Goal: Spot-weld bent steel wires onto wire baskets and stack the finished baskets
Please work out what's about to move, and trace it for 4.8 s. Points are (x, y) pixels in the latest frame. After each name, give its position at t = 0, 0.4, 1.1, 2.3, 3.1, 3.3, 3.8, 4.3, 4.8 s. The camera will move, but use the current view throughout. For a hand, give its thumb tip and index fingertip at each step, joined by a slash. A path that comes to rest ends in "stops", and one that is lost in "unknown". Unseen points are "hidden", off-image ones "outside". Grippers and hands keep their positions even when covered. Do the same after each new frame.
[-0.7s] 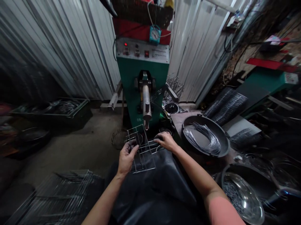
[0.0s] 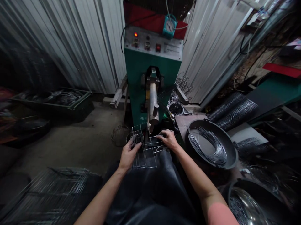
wire basket with arched handle: (147, 146) (148, 144) (149, 145) (148, 139) (148, 138) (149, 138) (147, 139) (137, 174) (145, 208)
left hand: (141, 142)/(137, 134) (143, 139)/(139, 132) (144, 138)/(140, 131) (142, 136)/(138, 131) (143, 131)/(138, 128) (143, 131)/(139, 127) (141, 134)/(138, 129) (106, 164)/(109, 156) (135, 145)/(138, 132)
right hand: (156, 135)/(158, 138) (156, 132)/(158, 135) (157, 133)/(159, 131) (158, 135)/(161, 135) (156, 130)/(159, 130) (156, 130)/(159, 130) (158, 133)/(160, 132) (178, 155)/(175, 150) (159, 138)/(158, 136)

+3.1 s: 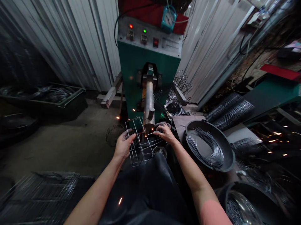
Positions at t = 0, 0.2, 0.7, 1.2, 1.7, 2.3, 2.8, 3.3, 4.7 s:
wire basket with arched handle: (143, 141) (144, 141) (143, 143) (129, 185) outside (141, 202) (142, 202) (140, 198) (144, 186)
left hand: (137, 134)/(133, 129) (137, 134)/(133, 129) (136, 137)/(132, 131) (94, 173)/(99, 162) (125, 155)/(130, 137) (137, 147)/(140, 139) (137, 143)/(139, 142) (134, 143)/(140, 138) (138, 137)/(139, 140)
right hand: (152, 132)/(155, 132) (152, 132)/(155, 132) (154, 136)/(156, 134) (175, 165)/(172, 157) (154, 145)/(153, 141) (154, 143)/(152, 137) (153, 143)/(150, 138) (156, 143)/(149, 136) (153, 137)/(152, 137)

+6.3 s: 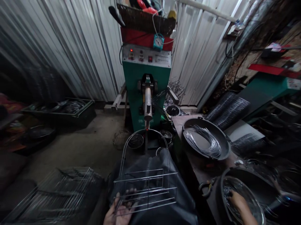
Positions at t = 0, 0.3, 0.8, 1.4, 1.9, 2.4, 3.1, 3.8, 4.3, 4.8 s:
wire basket with arched handle: (146, 180) (144, 179) (136, 186) (142, 164) (138, 161) (135, 152) (133, 151) stops
small bent wire hook: hidden hidden hidden (173, 150) (154, 140) (151, 136) (150, 133) (149, 131) (149, 131) hidden
left hand: (120, 196)/(125, 193) (124, 196)/(122, 194) (105, 203)/(102, 210) (134, 175)/(128, 177) (129, 170)/(124, 173) (127, 161)/(121, 165) (125, 157)/(120, 161) (125, 156)/(121, 159) (126, 154)/(121, 157) (126, 151)/(121, 153)

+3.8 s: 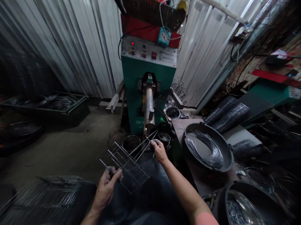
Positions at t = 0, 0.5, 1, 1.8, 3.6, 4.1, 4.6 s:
wire basket with arched handle: (130, 161) (129, 162) (129, 162) (127, 158) (134, 194) (137, 188) (124, 196)
left hand: (121, 170)/(115, 174) (121, 169)/(115, 171) (122, 165)/(115, 167) (119, 160)/(113, 161) (93, 196)/(106, 195) (135, 224)/(118, 195) (105, 214)/(102, 193)
right hand: (151, 141)/(150, 145) (150, 139)/(150, 143) (153, 147)/(152, 150) (157, 168)/(158, 172) unknown

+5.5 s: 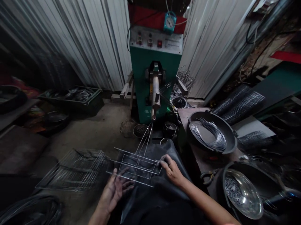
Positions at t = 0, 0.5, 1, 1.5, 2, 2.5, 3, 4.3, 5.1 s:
wire basket with arched handle: (139, 162) (136, 165) (137, 164) (146, 152) (143, 153) (139, 156) (141, 151) (140, 139) (137, 137)
small bent wire hook: (161, 162) (179, 153) (172, 144) (165, 134) (158, 134) (152, 136) (155, 131) (157, 121) hidden
left hand: (119, 171)/(127, 168) (134, 176)/(126, 169) (134, 176)/(123, 169) (143, 159)/(135, 155) (139, 161)/(132, 157) (143, 151)/(137, 144) (153, 136)/(150, 136) (155, 126)/(152, 125) (152, 123)/(148, 124)
right hand: (161, 161)/(162, 165) (175, 155)/(175, 158) (179, 163)/(178, 164) (167, 133)/(166, 138) (159, 134)/(159, 139) (154, 136)/(154, 141) (157, 130)/(156, 134) (158, 120)/(158, 125) (151, 140)/(148, 141)

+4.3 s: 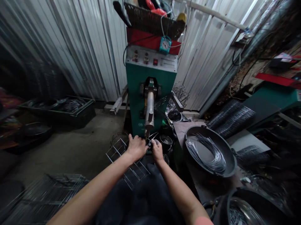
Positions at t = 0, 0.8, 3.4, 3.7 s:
rectangular wire basket: hidden hidden (15, 213) (18, 221)
left hand: (148, 146)/(145, 145) (145, 143)/(141, 143) outside/(3, 224) (15, 216)/(37, 203)
right hand: (152, 139)/(151, 144) (142, 165)/(139, 166) (148, 181)/(152, 177) (135, 182)/(136, 171)

